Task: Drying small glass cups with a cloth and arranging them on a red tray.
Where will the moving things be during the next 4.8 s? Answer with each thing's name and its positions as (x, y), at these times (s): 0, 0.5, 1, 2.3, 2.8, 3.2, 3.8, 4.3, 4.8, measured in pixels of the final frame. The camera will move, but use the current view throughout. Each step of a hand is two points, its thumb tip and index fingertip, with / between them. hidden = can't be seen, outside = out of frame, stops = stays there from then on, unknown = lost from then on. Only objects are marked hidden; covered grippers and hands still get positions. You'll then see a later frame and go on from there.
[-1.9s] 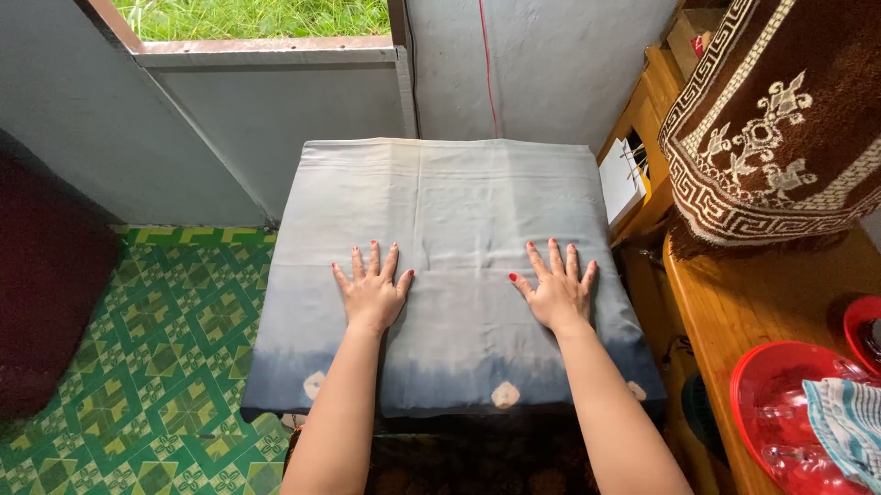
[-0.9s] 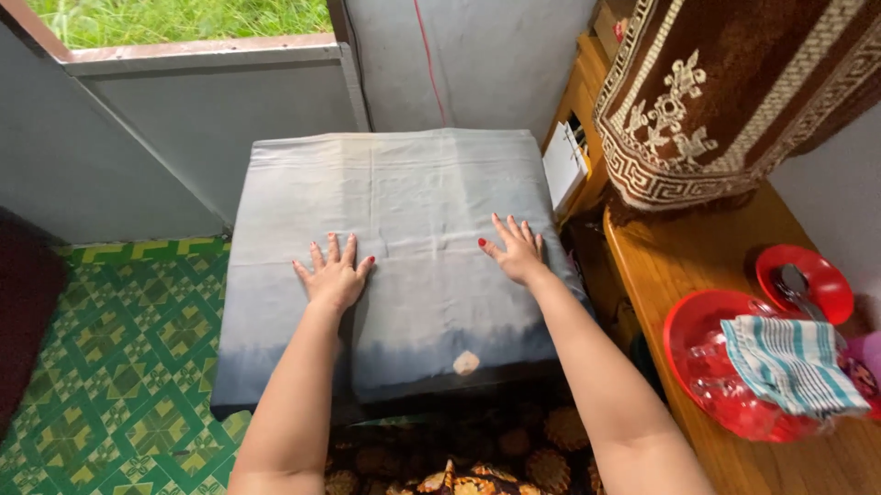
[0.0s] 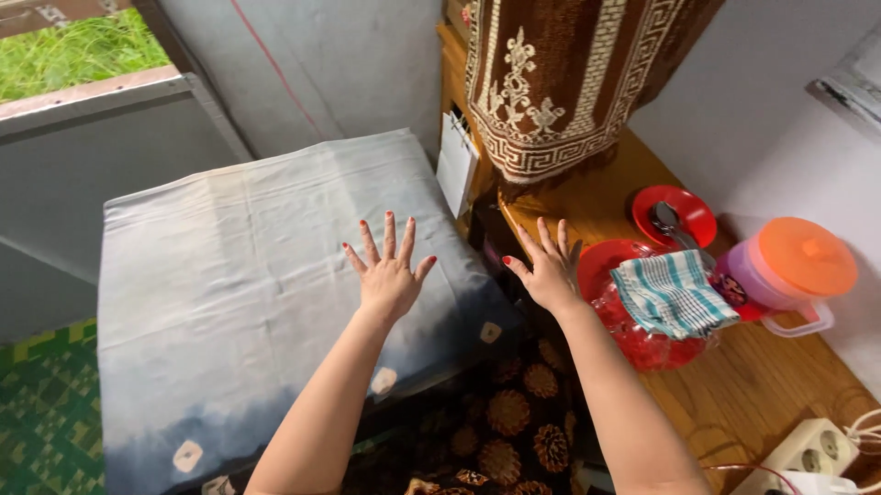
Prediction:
striped teal and white cloth: (669, 293) (669, 293) (651, 292) (589, 239) (616, 247) (700, 266) (705, 309) (694, 310) (693, 312)
small glass cup with handle: hidden hidden hidden (674, 271) (674, 271) (674, 271) (668, 268) (659, 261) (662, 263)
left hand: (434, 257)/(411, 222) (521, 257)/(504, 216) (596, 275)/(584, 235) (582, 236)/(585, 230) (572, 224)/(560, 213) (554, 226)/(548, 229) (574, 248)/(571, 257) (582, 246)/(585, 262) (585, 247)/(588, 266)
right hand: (506, 256)/(520, 227) (587, 254)/(609, 232) (646, 266)/(675, 250) (575, 268)/(608, 202) (632, 244)/(626, 214) (683, 250)/(708, 248) (705, 274)/(703, 300) (692, 273)/(691, 289) (695, 275)/(697, 285)

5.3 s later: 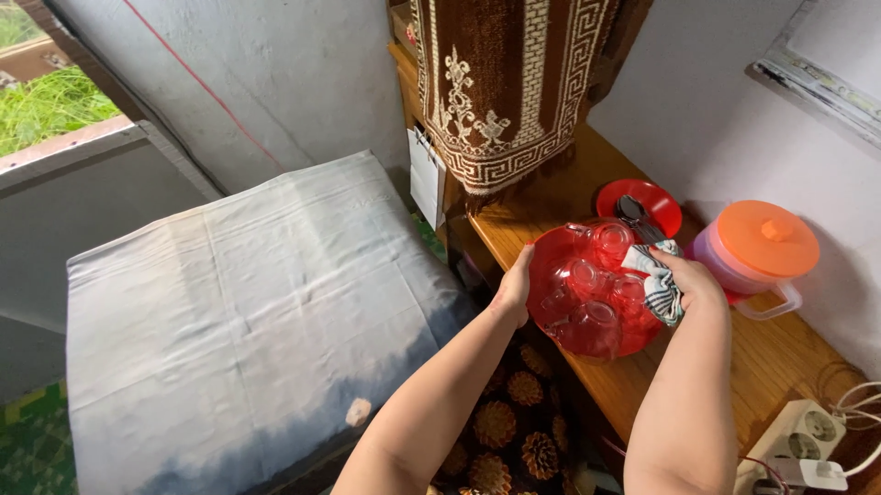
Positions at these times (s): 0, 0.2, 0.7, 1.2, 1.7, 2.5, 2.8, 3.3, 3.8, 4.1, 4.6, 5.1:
striped teal and white cloth: (657, 282) (640, 267) (572, 236) (472, 233) (389, 261) (366, 304) (369, 307) (380, 304) (390, 302) (392, 301) stops
large round red tray: (595, 289) (577, 281) (502, 267) (398, 279) (300, 320) (264, 348) (265, 344) (274, 342) (275, 341) (282, 351) stops
small glass cup with handle: (611, 242) (591, 230) (516, 209) (406, 216) (309, 253) (285, 279) (285, 277) (290, 277) (283, 278) (277, 277) (292, 276) (298, 273)
left hand: (529, 241)/(535, 251) (511, 234)/(529, 244) (435, 213)/(457, 231) (312, 248)/(336, 261) (186, 294)/(234, 314) (139, 307)/(202, 332) (148, 308)/(206, 331) (196, 336)/(204, 328) (277, 425)/(233, 340) (242, 387)/(221, 322) (304, 295)/(286, 242) (314, 300)/(293, 247)
right hand: (648, 248)/(646, 266) (630, 232)/(630, 245) (546, 209)/(563, 216) (448, 208)/(456, 212) (365, 240)/(370, 247) (336, 286)/(340, 288) (338, 287)/(342, 289) (356, 277)/(357, 284) (374, 273)/(371, 283) (378, 272)/(374, 285) (380, 271)/(375, 284) (385, 260)/(385, 269)

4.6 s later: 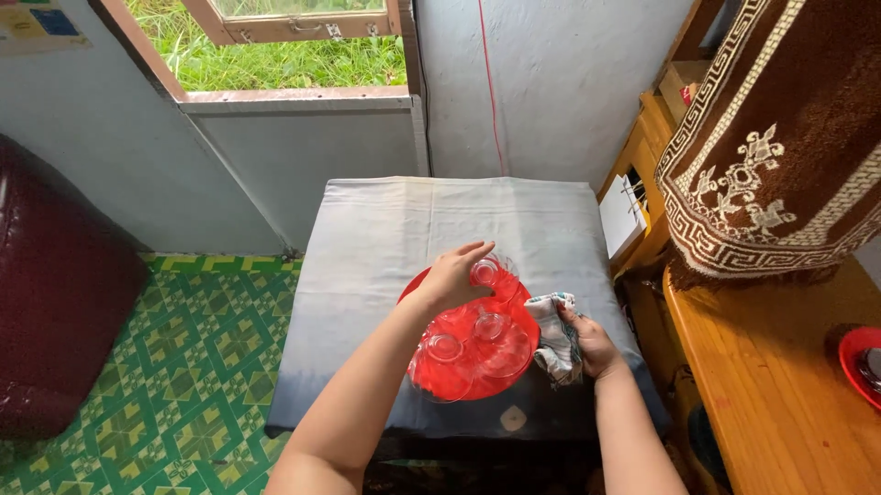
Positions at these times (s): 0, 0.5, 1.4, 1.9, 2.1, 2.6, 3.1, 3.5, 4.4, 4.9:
striped teal and white cloth: (553, 336) (560, 334) (504, 260) (489, 264) (485, 273) (507, 270) (484, 273) (498, 268) (508, 265) (492, 261)
small glass cup with handle: (489, 276) (489, 275) (472, 250) (469, 248) (471, 251) (482, 259) (476, 256) (481, 250) (486, 257) (473, 249)
left hand: (486, 296)/(493, 244) (489, 304)/(489, 249) (476, 259)/(465, 226) (466, 250)/(469, 244) (455, 245)/(468, 251) (469, 263)/(466, 223) (444, 244)/(465, 240) (464, 259)/(466, 231) (468, 265)/(464, 228) (457, 259)/(466, 236)
right hand: (557, 307)/(544, 315) (569, 299)/(561, 306) (517, 224)/(486, 238) (456, 281)/(457, 268) (443, 290)/(455, 274) (497, 242)/(494, 254) (432, 299)/(469, 276) (457, 260)/(463, 263) (469, 256)/(475, 259) (440, 260)/(463, 277)

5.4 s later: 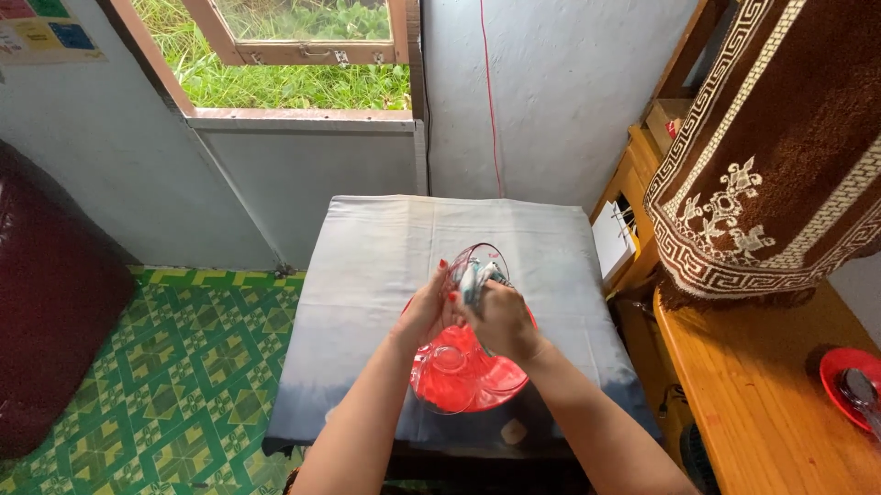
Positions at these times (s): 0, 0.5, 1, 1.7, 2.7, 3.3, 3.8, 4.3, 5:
striped teal and white cloth: (478, 283) (483, 284) (477, 285) (474, 295) (471, 302) (480, 281) (469, 303) (488, 293) (506, 286)
small glass cup with handle: (476, 274) (474, 271) (474, 271) (472, 279) (467, 286) (474, 273) (468, 290) (477, 280) (482, 282)
left hand: (439, 266)/(470, 282) (444, 264)/(465, 272) (439, 265)/(464, 271) (434, 264)/(467, 272) (434, 264)/(470, 280) (440, 270)/(463, 266) (440, 273)/(466, 298) (449, 282)/(460, 264) (460, 285)/(470, 259)
right hand: (454, 306)/(468, 311) (437, 274)/(461, 302) (459, 310)/(475, 310) (451, 324)/(470, 318) (440, 332)/(474, 326) (434, 305)/(473, 303) (472, 331)/(479, 332) (448, 311)/(471, 304) (454, 282)/(470, 302)

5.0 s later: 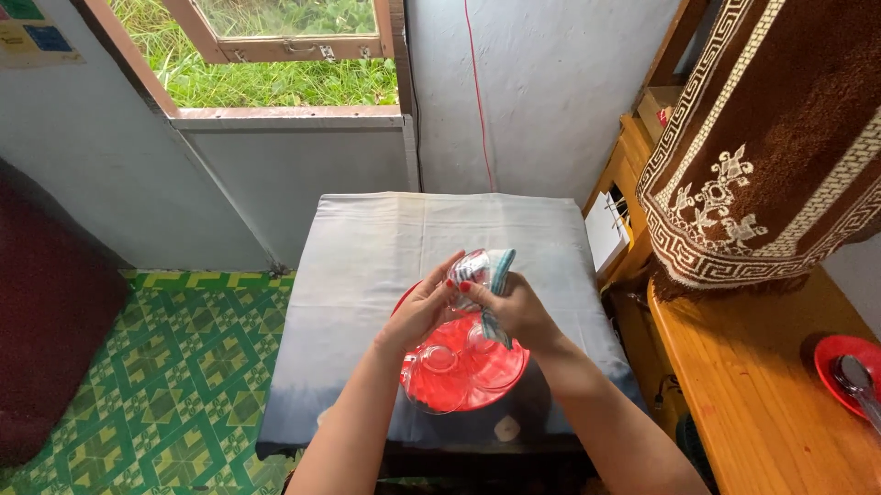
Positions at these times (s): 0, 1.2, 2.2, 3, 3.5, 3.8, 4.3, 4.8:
striped teal and white cloth: (493, 282) (458, 308) (459, 317) (524, 271) (484, 274) (485, 270) (469, 284) (529, 272)
small glass cup with handle: (471, 278) (463, 294) (459, 294) (482, 285) (457, 270) (468, 283) (476, 321) (491, 278)
left hand: (449, 282)/(458, 255) (436, 268)/(466, 278) (433, 271)/(456, 290) (458, 297)/(459, 291) (452, 276)/(450, 286) (462, 300)/(467, 290) (488, 351)/(494, 325) (452, 293)/(471, 285)
right hand: (440, 280)/(457, 299) (428, 347)/(464, 331) (465, 341)/(473, 345) (517, 266)/(510, 281) (482, 320)/(480, 271) (485, 314)/(465, 286) (478, 280)/(454, 269) (540, 267)/(542, 239)

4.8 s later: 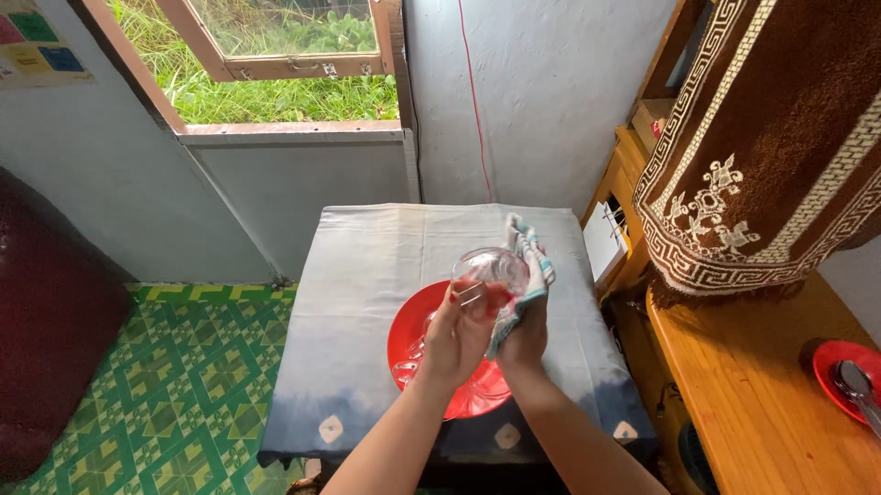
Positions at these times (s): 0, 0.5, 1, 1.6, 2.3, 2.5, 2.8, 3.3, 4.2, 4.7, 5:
striped teal and white cloth: (527, 275) (499, 272) (493, 276) (517, 313) (508, 272) (496, 264) (473, 261) (457, 270) (455, 277) (531, 282) (529, 328)
small glass cup with handle: (490, 281) (479, 282) (488, 309) (490, 295) (465, 265) (453, 249) (435, 241) (414, 255) (405, 272) stops
left hand: (452, 296)/(470, 288) (472, 305)/(476, 294) (501, 344)/(504, 319) (480, 350)/(484, 333) (429, 308)/(456, 291) (426, 288)/(441, 273) (415, 271)/(407, 228) (396, 276)/(397, 259) (380, 281)/(383, 262) (365, 296)/(355, 282) (383, 314)/(387, 306)
right hand: (537, 269)/(539, 243) (504, 308)/(489, 273) (498, 266)/(479, 246) (514, 260)/(488, 277) (489, 260)/(502, 260) (476, 247)/(491, 244) (458, 242)/(467, 239) (435, 255)/(443, 250) (439, 267)/(442, 262) (517, 261)/(533, 275) (532, 306)/(520, 312)

